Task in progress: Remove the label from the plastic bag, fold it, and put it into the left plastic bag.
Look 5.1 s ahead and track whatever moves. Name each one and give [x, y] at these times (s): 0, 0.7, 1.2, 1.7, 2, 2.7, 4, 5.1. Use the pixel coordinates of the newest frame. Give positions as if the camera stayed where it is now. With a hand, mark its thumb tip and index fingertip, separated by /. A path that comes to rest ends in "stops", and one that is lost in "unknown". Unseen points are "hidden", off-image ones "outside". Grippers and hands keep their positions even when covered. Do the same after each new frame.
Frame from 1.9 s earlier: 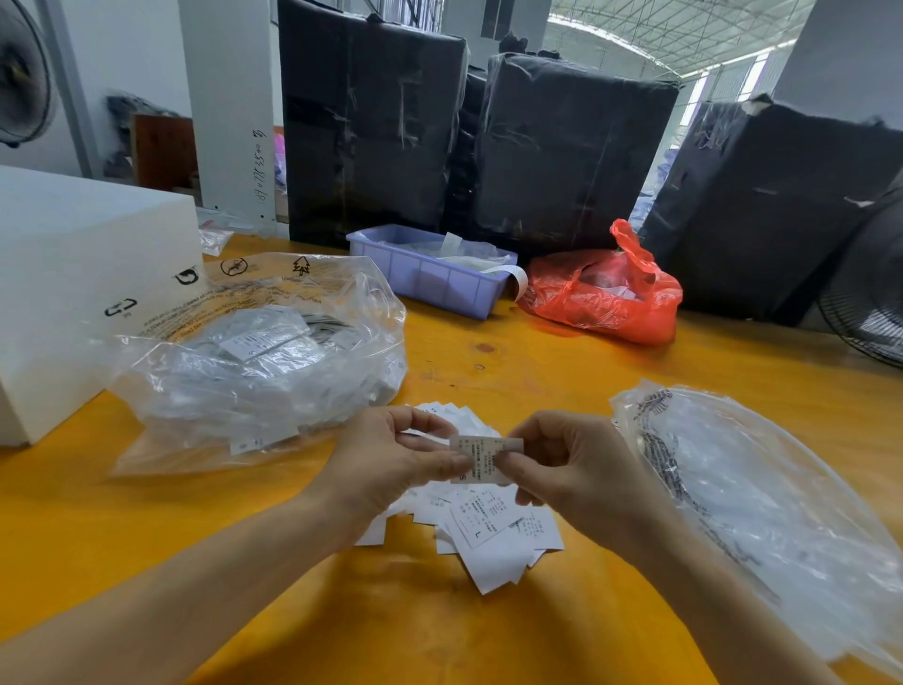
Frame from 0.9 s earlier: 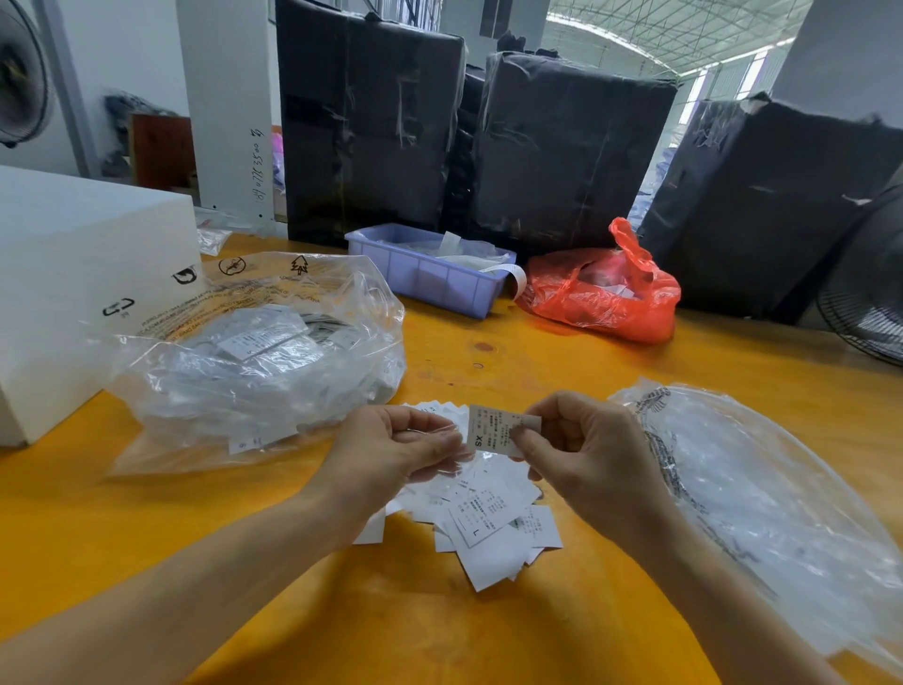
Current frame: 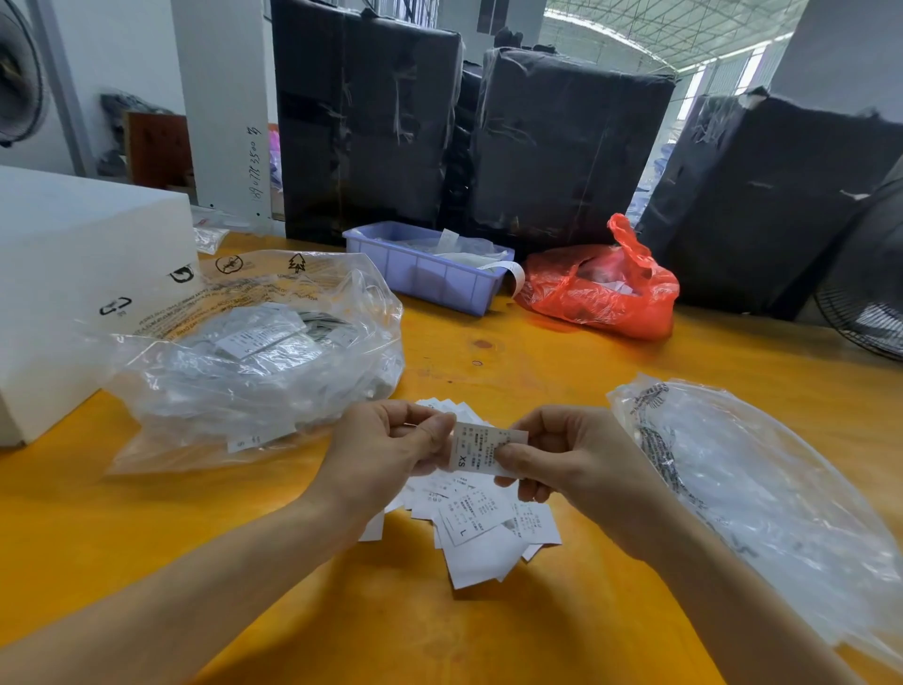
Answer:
white printed size label: [487, 449] [489, 460] [497, 465] [497, 459] [480, 451] [446, 480] hidden hidden
left hand: [452, 417]/[453, 426] [460, 411]/[451, 444] [483, 450]/[469, 449] [483, 468]/[474, 443] [483, 474]/[471, 443] [463, 438]/[441, 423] [233, 340]/[189, 290] [471, 452]/[452, 408]
right hand: [495, 454]/[497, 452] [495, 457]/[498, 466] [493, 447]/[501, 467] [492, 443]/[494, 454] [493, 446]/[488, 416] [431, 469]/[434, 432] [724, 458]/[739, 487] [475, 410]/[479, 426]

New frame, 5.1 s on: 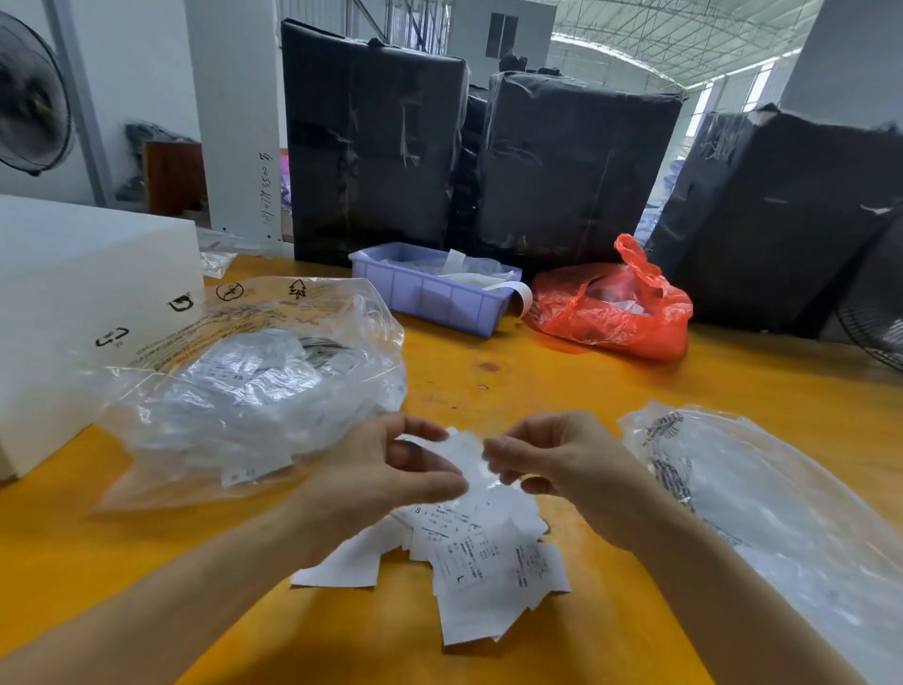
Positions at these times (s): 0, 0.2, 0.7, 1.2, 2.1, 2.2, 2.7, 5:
white printed size label: [473, 559] [473, 559] [478, 564] [479, 551] [488, 479] [484, 486] [479, 500] hidden
small clear plastic sleeve: [463, 452] [445, 475] [424, 463] [441, 465] [448, 486] [449, 486] [456, 495] hidden
left hand: [471, 492]/[453, 441] [489, 519]/[484, 457] [449, 496]/[423, 455] [457, 472]/[446, 477] [478, 505]/[463, 501] [478, 507]/[467, 500] [457, 452]/[469, 475] [255, 360]/[227, 314]
right hand: [477, 445]/[480, 463] [442, 473]/[458, 502] [474, 595]/[461, 530] [471, 545]/[481, 526] [479, 466]/[481, 464] [474, 469]/[476, 469] [469, 471]/[466, 477] [698, 526]/[718, 511]

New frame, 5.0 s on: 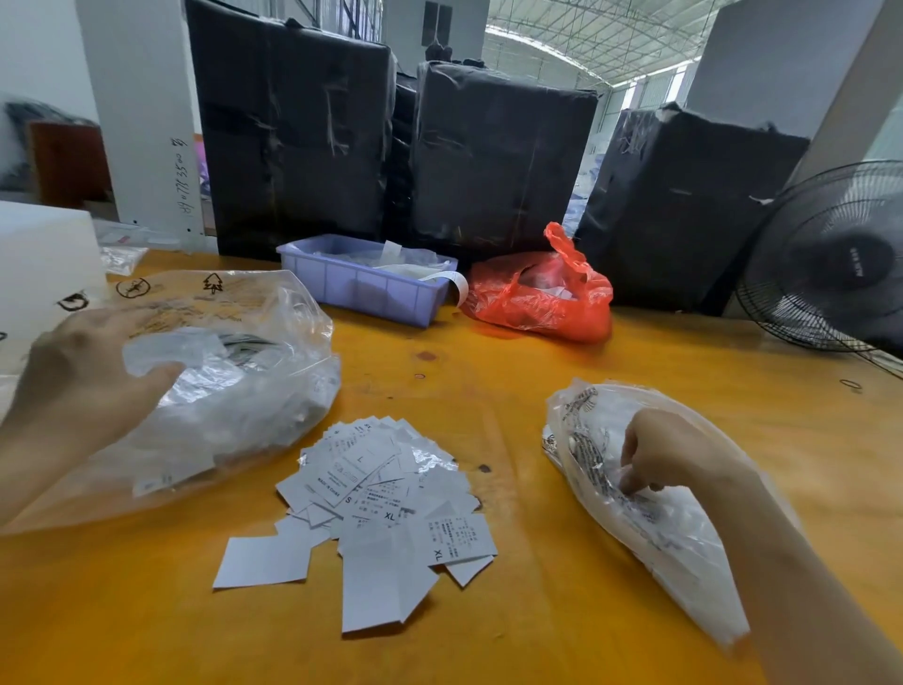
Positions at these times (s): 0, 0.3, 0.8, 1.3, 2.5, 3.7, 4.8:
white printed size label: [415, 585] [415, 585] [415, 585] [415, 585] hidden [436, 410] [423, 417]
small clear plastic sleeve: hidden hidden [421, 439] [393, 449] [329, 408] [374, 437] [390, 450]
left hand: [171, 361]/[135, 313] [188, 366]/[160, 319] [426, 461]/[423, 442] [389, 453]/[387, 456] [335, 410]/[320, 401] [376, 452]/[365, 427] [390, 461]/[383, 436]
right hand: [614, 488]/[631, 473] [630, 460]/[635, 461] [415, 409]/[405, 427] [401, 447]/[398, 448] [359, 642]/[331, 548] [418, 429]/[416, 416] [414, 403]/[414, 403]

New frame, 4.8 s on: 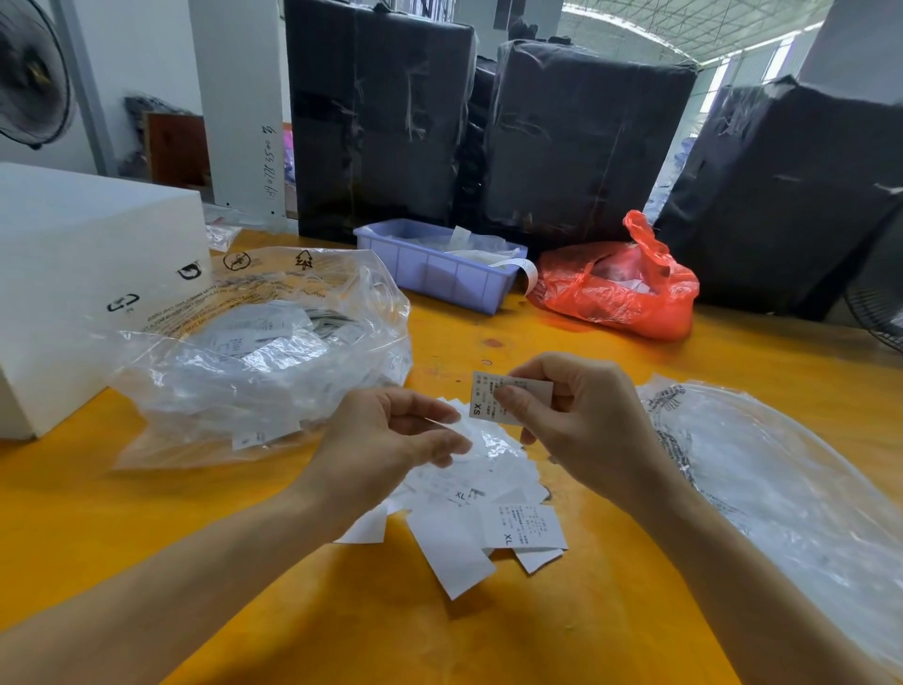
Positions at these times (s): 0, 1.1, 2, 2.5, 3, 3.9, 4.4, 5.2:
white printed size label: [509, 400] [502, 415] [508, 412] [506, 421] [493, 446] [430, 458] [432, 454] [421, 374]
small clear plastic sleeve: [467, 431] [467, 429] [464, 426] [465, 427] [467, 440] [429, 458] [431, 454] [420, 374]
left hand: [468, 442]/[460, 417] [465, 437]/[456, 412] [464, 433]/[452, 407] [463, 429]/[456, 408] [463, 428]/[456, 413] [439, 398]/[439, 401] [451, 399]/[446, 393] [440, 369]/[432, 360]
right hand: [495, 386]/[494, 387] [487, 400]/[485, 403] [492, 402]/[499, 406] [488, 409]/[498, 417] [468, 465]/[475, 452] [438, 412]/[442, 422] [448, 417]/[452, 431] [491, 385]/[499, 373]

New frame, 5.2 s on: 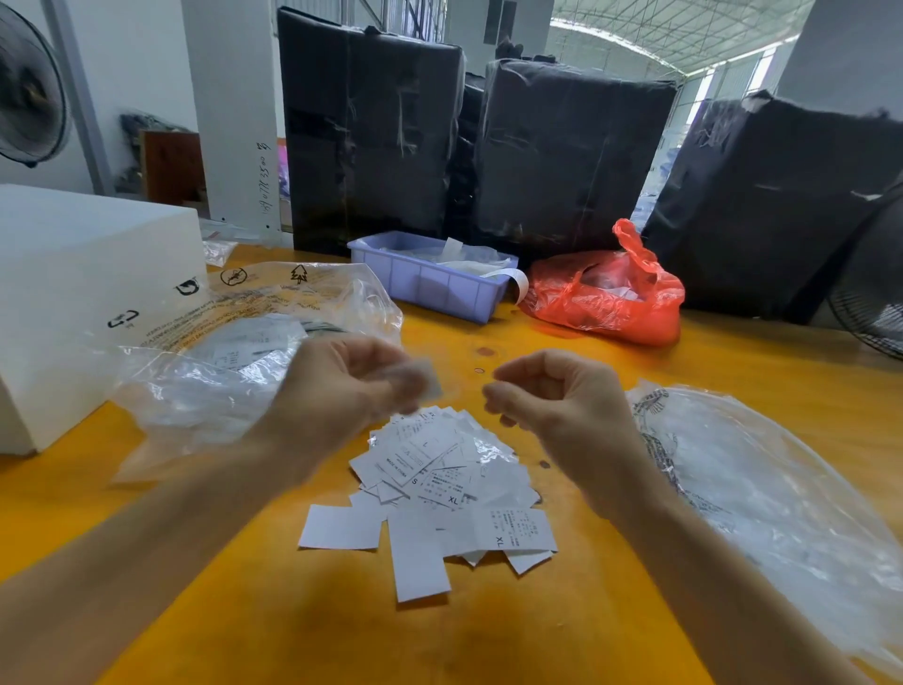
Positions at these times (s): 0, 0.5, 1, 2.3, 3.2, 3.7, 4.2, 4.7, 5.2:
white printed size label: [418, 561] [418, 561] [418, 561] [418, 561] [418, 561] [418, 561] [418, 561] [450, 459] [522, 464]
small clear plastic sleeve: hidden hidden hidden hidden [491, 467] [494, 492] [392, 429] [358, 429] [417, 440]
left hand: [431, 378]/[423, 369] [238, 357]/[214, 327] [287, 338]/[288, 294] [560, 508]/[559, 471] [516, 504]/[477, 434] [511, 542]/[503, 494] [384, 446]/[383, 432] [353, 458]/[356, 419] [422, 470]/[416, 425]
right hand: [480, 392]/[488, 381] [700, 516]/[715, 481] [775, 495]/[734, 488] [764, 489]/[767, 510] [491, 509]/[482, 505] [495, 492]/[501, 501] [463, 518]/[433, 488] [473, 449]/[453, 451] [508, 455]/[503, 439]

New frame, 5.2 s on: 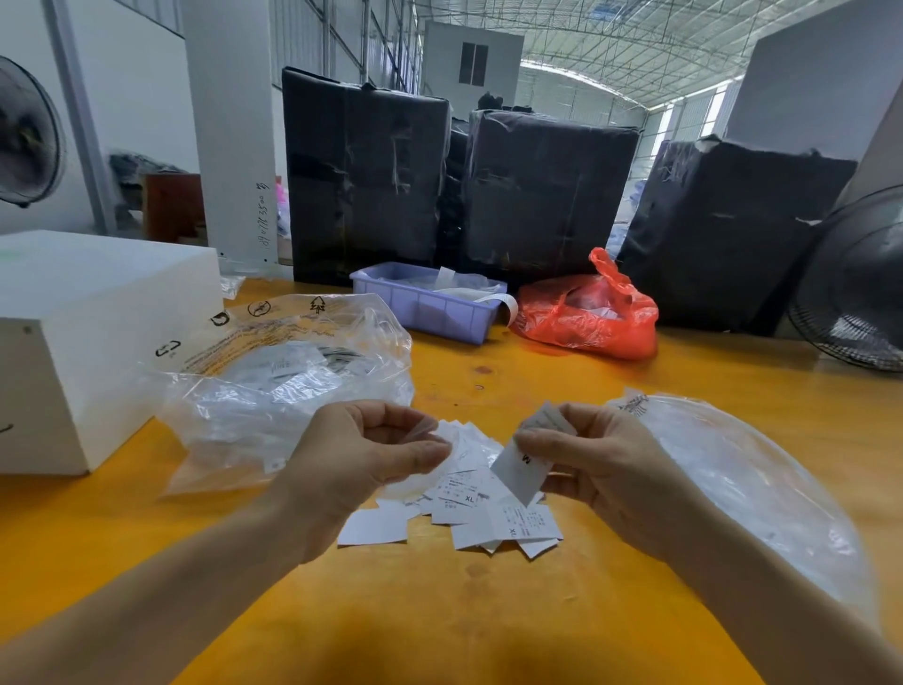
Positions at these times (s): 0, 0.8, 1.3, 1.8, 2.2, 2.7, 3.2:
white printed size label: [532, 453] [530, 418] [525, 443] [508, 435] [477, 441] [461, 430] [318, 366]
small clear plastic sleeve: [443, 439] [482, 451] [485, 454] [489, 441] [476, 441] [461, 430] [318, 367]
left hand: [451, 462]/[439, 429] [491, 466]/[477, 439] [491, 465]/[483, 444] [490, 405]/[495, 425] [476, 386]/[483, 405] [461, 382]/[472, 400] [307, 342]/[310, 338]
right hand: [520, 446]/[513, 436] [507, 425]/[530, 396] [501, 453]/[519, 420] [505, 434]/[498, 385] [497, 408]/[481, 399] [464, 430]/[463, 396] [621, 482]/[611, 455]

